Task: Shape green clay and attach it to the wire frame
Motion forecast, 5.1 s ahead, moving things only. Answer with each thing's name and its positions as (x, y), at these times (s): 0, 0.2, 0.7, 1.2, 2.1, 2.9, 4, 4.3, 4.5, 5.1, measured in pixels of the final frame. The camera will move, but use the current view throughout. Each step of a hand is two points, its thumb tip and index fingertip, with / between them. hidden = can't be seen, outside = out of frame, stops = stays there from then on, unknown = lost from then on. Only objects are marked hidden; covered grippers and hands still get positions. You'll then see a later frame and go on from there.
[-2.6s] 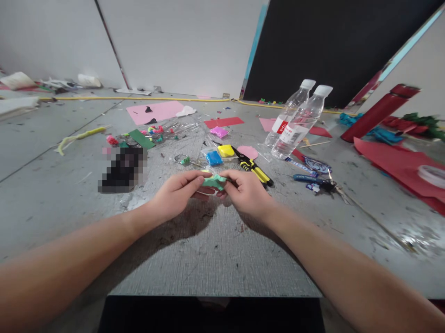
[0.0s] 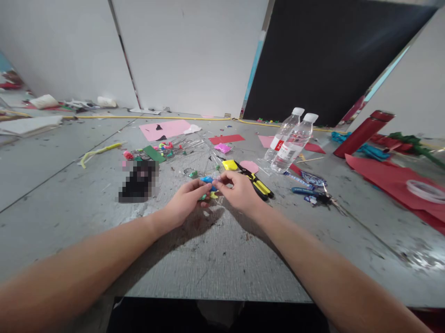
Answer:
green clay lump: (204, 197) (198, 192) (202, 195) (200, 192) hidden (197, 194) (199, 201) (198, 196) (197, 193) (208, 187)
blue clay packet: (208, 182) (207, 182) (217, 183) (213, 186) (216, 189) (215, 187) (212, 196) (212, 193) (217, 193) (223, 195)
small blue clay piece: hidden hidden hidden hidden hidden hidden hidden (238, 171) (242, 164) (218, 189)
left hand: (214, 185)/(210, 190) (214, 189)/(209, 193) (222, 195)/(215, 199) (213, 189)/(210, 199) (212, 201)/(205, 212) (214, 193)/(207, 190) (213, 202)/(212, 197) (212, 199)/(207, 197) (214, 195)/(207, 176) (215, 192)/(217, 185)
right hand: (212, 181)/(216, 186) (216, 187)/(218, 194) (212, 197)/(221, 203) (212, 194)/(220, 199) (215, 203)/(218, 211) (223, 192)/(218, 195) (214, 199)/(213, 201) (232, 172)/(230, 177) (241, 162)/(241, 165) (217, 191)/(215, 191)

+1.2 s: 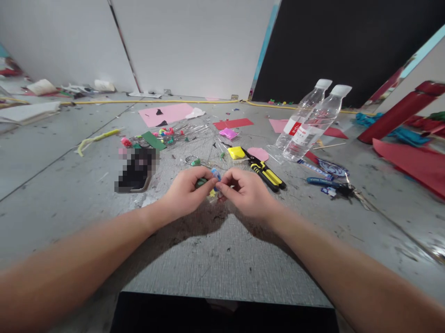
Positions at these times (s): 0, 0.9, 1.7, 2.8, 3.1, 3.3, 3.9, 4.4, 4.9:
green clay lump: (202, 182) hidden (197, 184) (201, 192) (199, 186) (198, 183) (211, 176) (214, 178) (213, 182)
blue clay packet: (216, 176) (218, 179) (217, 177) (214, 187) (214, 183) (220, 183) (227, 188) stops
small blue clay piece: hidden hidden hidden hidden (245, 158) (250, 150) (222, 179) (218, 175) hidden
left hand: (216, 179)/(212, 190) (215, 193)/(207, 204) (217, 184)/(210, 180) (216, 193)/(215, 187) (215, 189)/(210, 188) (218, 186)/(209, 164) (219, 182)/(221, 174) (223, 189)/(228, 173) (217, 181)/(224, 172)
right hand: (215, 185)/(223, 190) (218, 194)/(222, 203) (227, 182)/(222, 186) (217, 189)/(216, 192) (239, 159)/(236, 165) (249, 147)/(249, 151) (220, 181)/(218, 182) (221, 187)/(209, 181) (219, 179)/(220, 180)

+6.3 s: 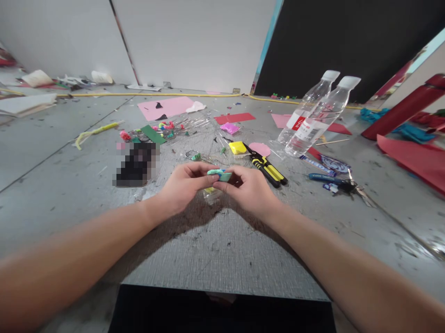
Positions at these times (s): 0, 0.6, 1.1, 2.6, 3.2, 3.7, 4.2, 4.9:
green clay lump: (220, 175) (223, 170) (223, 172) (227, 175) (227, 185) (217, 176) (223, 174) (227, 173)
left hand: (220, 178)/(218, 171) (224, 173)/(221, 180) (223, 185)/(226, 164) (225, 186)/(226, 180) (228, 194)/(230, 182) (218, 178)/(220, 166) (222, 179)/(225, 173) (223, 186)/(229, 165)
right hand: (210, 184)/(222, 186) (220, 182)/(227, 166) (221, 170)/(224, 165) (225, 172)/(224, 168) (230, 192)/(228, 144) (209, 189)/(209, 176) (226, 176)/(213, 168) (229, 172)/(225, 173)

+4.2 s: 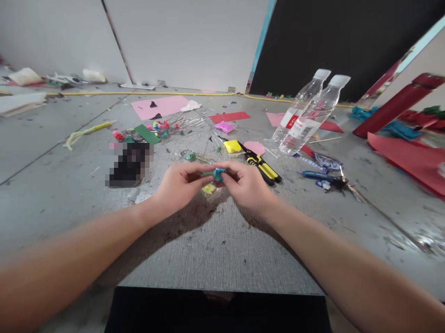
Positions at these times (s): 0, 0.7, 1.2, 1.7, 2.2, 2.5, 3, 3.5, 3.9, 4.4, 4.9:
green clay lump: (217, 174) (221, 172) (206, 174) (214, 178) (211, 179) (218, 179) (211, 175) (211, 173) (211, 175) (214, 177) (215, 175)
left hand: (215, 179)/(219, 172) (216, 186)/(222, 164) (207, 176)/(212, 179) (215, 181)/(212, 179) (206, 181)/(218, 177) (211, 190)/(227, 174) (207, 179)/(213, 176) (212, 175)/(214, 168) (209, 177)/(217, 177) (217, 185)/(213, 170) (205, 181)/(222, 181)
right hand: (219, 176)/(207, 167) (222, 172)/(219, 172) (209, 176)/(204, 178) (219, 179)/(209, 174) (212, 183)/(209, 176) (224, 179)/(231, 181) (209, 182)/(209, 178) (218, 184)/(209, 186) (207, 182)/(212, 185) (218, 183)/(216, 190) (211, 180)/(211, 172)

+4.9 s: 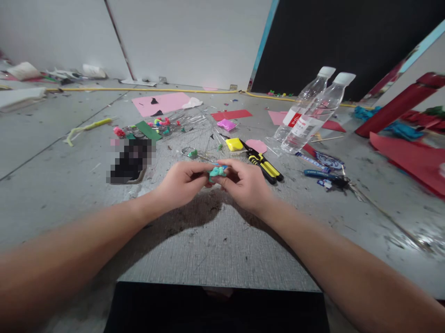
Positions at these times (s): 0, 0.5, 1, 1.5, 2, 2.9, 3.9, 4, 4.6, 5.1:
left hand: (208, 178)/(225, 178) (213, 172)/(212, 166) (215, 174)/(217, 164) (217, 178)/(215, 174) (210, 180)/(217, 181) (216, 178)/(213, 155) (211, 181)/(223, 182) (212, 185)/(228, 182) (208, 174)/(216, 174) (212, 173)/(219, 153)
right hand: (213, 177)/(214, 169) (219, 188)/(213, 187) (209, 182)/(219, 184) (218, 184)/(210, 185) (213, 184)/(214, 185) (216, 170)/(214, 175) (215, 175)/(221, 183) (219, 172)/(224, 182) (211, 186)/(213, 188) (218, 173)/(211, 174)

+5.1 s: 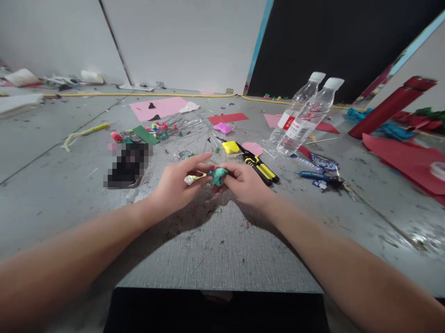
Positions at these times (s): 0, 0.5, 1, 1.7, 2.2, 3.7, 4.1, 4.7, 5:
green clay lump: (219, 176) (214, 183) (221, 183) (221, 180) (213, 180) (192, 172) (194, 179) (190, 169) (191, 174)
pale yellow clay packet: (193, 179) (193, 179) (193, 179) (193, 179) (193, 179) (205, 163) (207, 170) (208, 168) (207, 173)
left hand: (208, 177)/(215, 157) (212, 182)/(217, 171) (216, 183)/(214, 184) (214, 192)/(222, 187) (214, 186)/(197, 180) (211, 170)/(203, 180) (209, 178)/(201, 188) (208, 170)/(204, 165) (209, 175)/(206, 179)
right hand: (215, 177)/(208, 178) (208, 176)/(206, 178) (212, 178)/(207, 180) (222, 181)/(209, 178) (221, 205)/(199, 163) (207, 176)/(214, 182) (215, 172)/(223, 178) (215, 170)/(216, 169) (211, 177)/(214, 173)

